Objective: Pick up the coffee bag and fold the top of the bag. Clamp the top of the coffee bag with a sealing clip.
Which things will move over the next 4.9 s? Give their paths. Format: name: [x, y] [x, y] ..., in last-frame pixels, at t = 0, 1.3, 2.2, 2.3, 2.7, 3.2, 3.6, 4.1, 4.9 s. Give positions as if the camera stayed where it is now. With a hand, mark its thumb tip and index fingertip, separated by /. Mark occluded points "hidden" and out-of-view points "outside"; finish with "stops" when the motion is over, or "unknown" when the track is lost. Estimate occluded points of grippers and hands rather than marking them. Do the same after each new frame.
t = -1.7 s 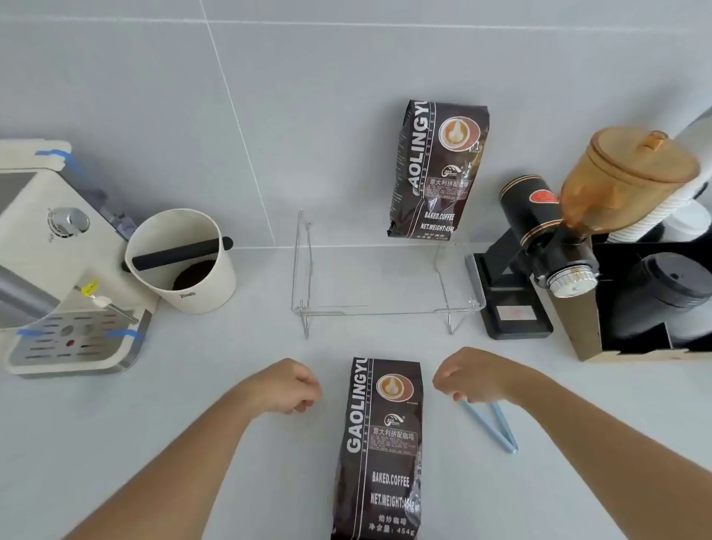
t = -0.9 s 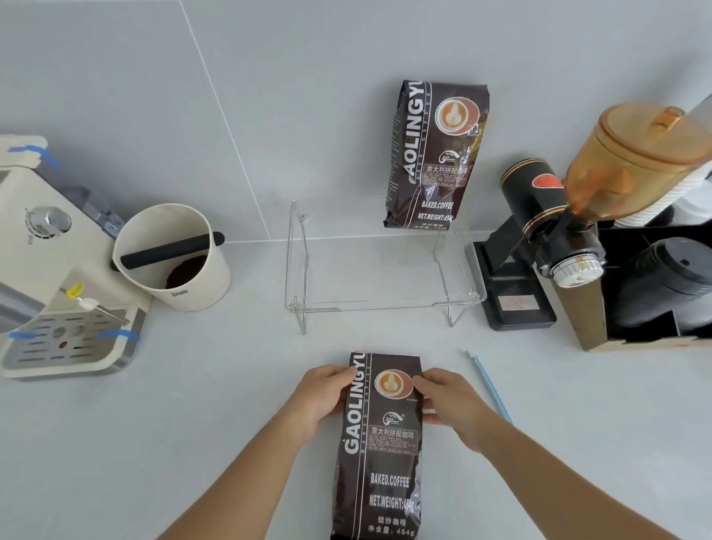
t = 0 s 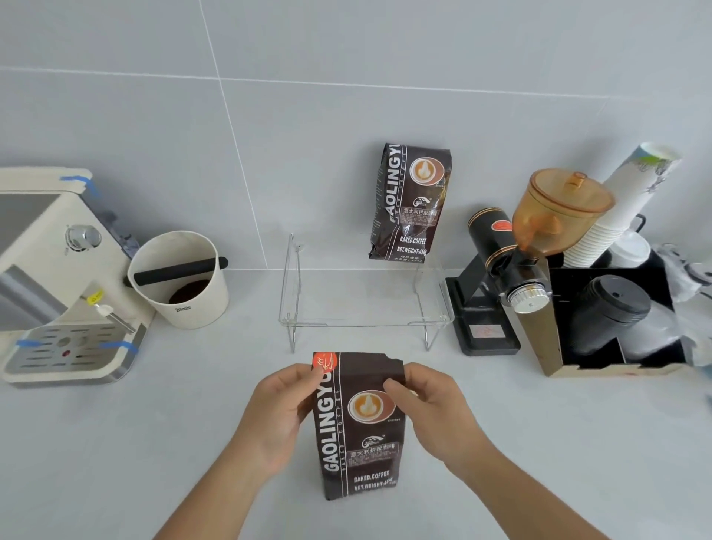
light blue sealing clip: [464, 426] [464, 426] [464, 426] [464, 426] [464, 426] [464, 426] [464, 426] [461, 414] [473, 368]
left hand: [325, 373]/[335, 382] [330, 367]/[337, 361] [338, 387]/[348, 362] [338, 386]/[348, 362] [338, 389]/[350, 382] [339, 395]/[347, 396] [336, 399]/[343, 399] [332, 395]/[343, 387] [320, 380]/[329, 371]
right hand: [389, 384]/[378, 387] [379, 364]/[371, 366] [370, 391]/[364, 376] [377, 403]/[364, 379] [378, 390]/[367, 388] [407, 392]/[400, 388] [484, 426]/[478, 424] [493, 437]/[495, 451] [513, 390]/[510, 389]

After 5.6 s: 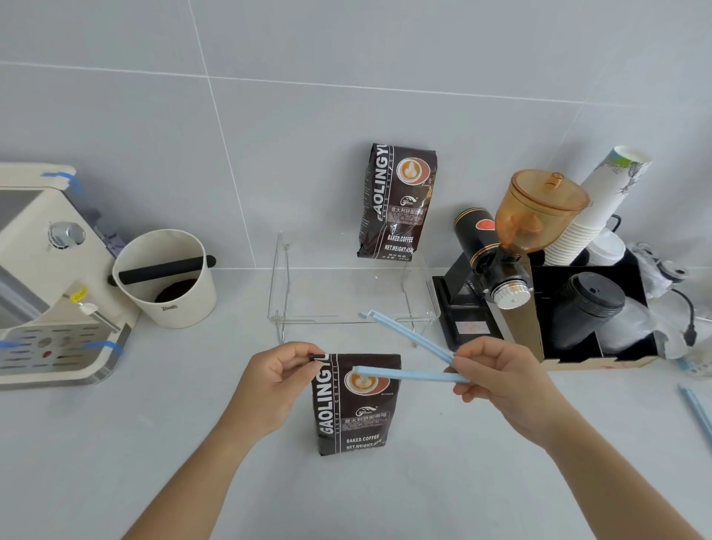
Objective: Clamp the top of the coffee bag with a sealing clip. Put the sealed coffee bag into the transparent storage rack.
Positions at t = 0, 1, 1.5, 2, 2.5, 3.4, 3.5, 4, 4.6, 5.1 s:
dark brown coffee bag: [356, 404] [352, 403] [352, 404] [352, 406] [350, 411] [350, 417] [350, 417] [349, 415] [353, 406] [350, 381]
light blue sealing clip: [413, 356] [314, 341] [310, 349] [320, 367] [319, 392] [307, 426] [302, 429] [293, 425] [307, 392] [311, 328]
left hand: [316, 366]/[324, 359] [313, 369]/[306, 337] [318, 387]/[296, 337] [304, 377]/[313, 348] [302, 379]/[301, 370] [304, 384]/[285, 386] [303, 383]/[284, 388] [303, 384]/[295, 390] [327, 428]/[319, 382] [323, 398]/[317, 363]
right hand: [456, 366]/[454, 366] [393, 384]/[383, 364] [391, 384]/[383, 369] [391, 385]/[383, 374] [389, 388]/[380, 374] [393, 390]/[390, 382] [392, 390]/[391, 382] [391, 392]/[386, 372] [383, 422]/[374, 385] [382, 395]/[368, 376]

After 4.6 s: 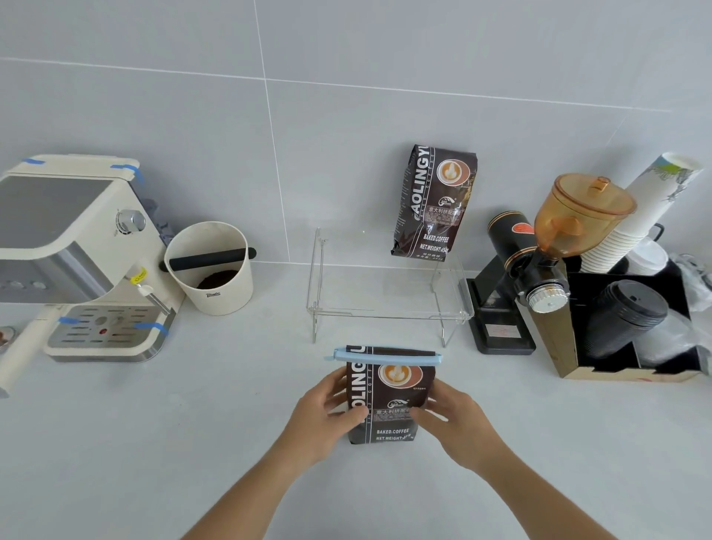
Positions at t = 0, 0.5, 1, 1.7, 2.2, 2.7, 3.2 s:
dark brown coffee bag: [387, 396] [386, 371] [381, 262] [369, 196] [363, 197] stops
light blue sealing clip: [386, 357] [385, 325] [379, 197] [368, 149] [361, 156] [358, 147] [359, 144]
left hand: [362, 415]/[355, 371] [361, 385]/[354, 352] [353, 279]/[348, 248] [347, 204]/[347, 181] stops
right hand: [416, 413]/[408, 378] [418, 387]/[404, 367] [413, 276]/[400, 256] [392, 210]/[381, 191] [381, 209]/[373, 193] [376, 198]/[370, 187] [377, 196]/[370, 185]

